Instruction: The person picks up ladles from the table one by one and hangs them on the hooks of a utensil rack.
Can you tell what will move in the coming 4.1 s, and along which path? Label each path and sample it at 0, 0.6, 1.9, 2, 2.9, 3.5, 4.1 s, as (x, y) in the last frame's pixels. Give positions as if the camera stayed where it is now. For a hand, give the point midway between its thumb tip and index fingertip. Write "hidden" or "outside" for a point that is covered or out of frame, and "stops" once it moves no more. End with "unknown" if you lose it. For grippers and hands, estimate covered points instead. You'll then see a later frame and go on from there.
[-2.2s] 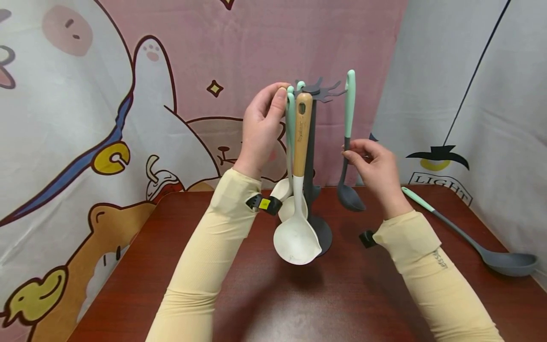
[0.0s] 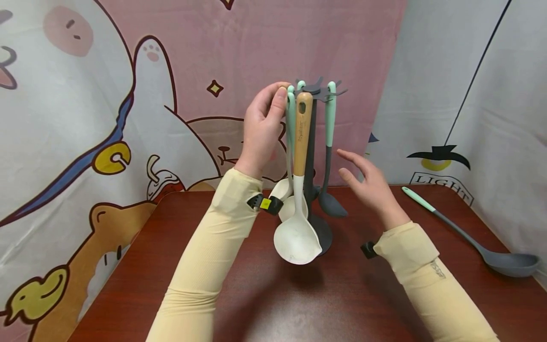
right hand: (341, 161) (347, 172) (369, 199) (373, 201) (399, 204) (422, 205) (435, 205)

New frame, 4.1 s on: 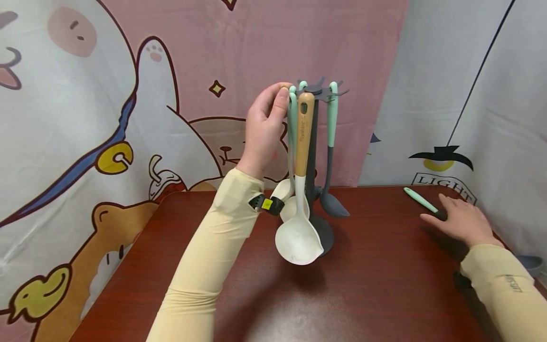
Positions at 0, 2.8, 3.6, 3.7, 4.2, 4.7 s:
large gray ladle with mint handle: (471, 238) hidden (425, 213) (422, 214) (408, 209) (399, 199)

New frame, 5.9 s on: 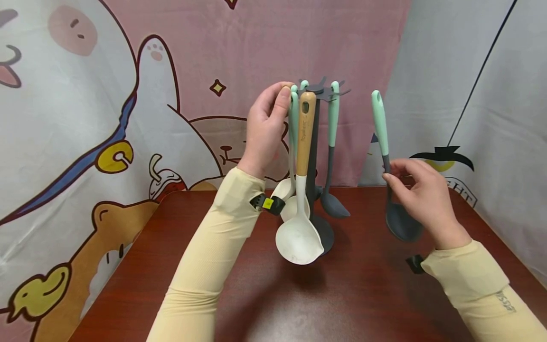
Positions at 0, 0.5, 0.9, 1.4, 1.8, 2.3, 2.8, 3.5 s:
large gray ladle with mint handle: (388, 172) (380, 167) (376, 166) (368, 168) (362, 167) (348, 173) (338, 173) (337, 173)
left hand: (294, 88) (294, 87) (294, 87) (294, 87) (295, 87) (294, 88) (294, 87) (288, 100)
right hand: (390, 173) (382, 171) (378, 170) (371, 172) (366, 172) (350, 178) (345, 179) (359, 189)

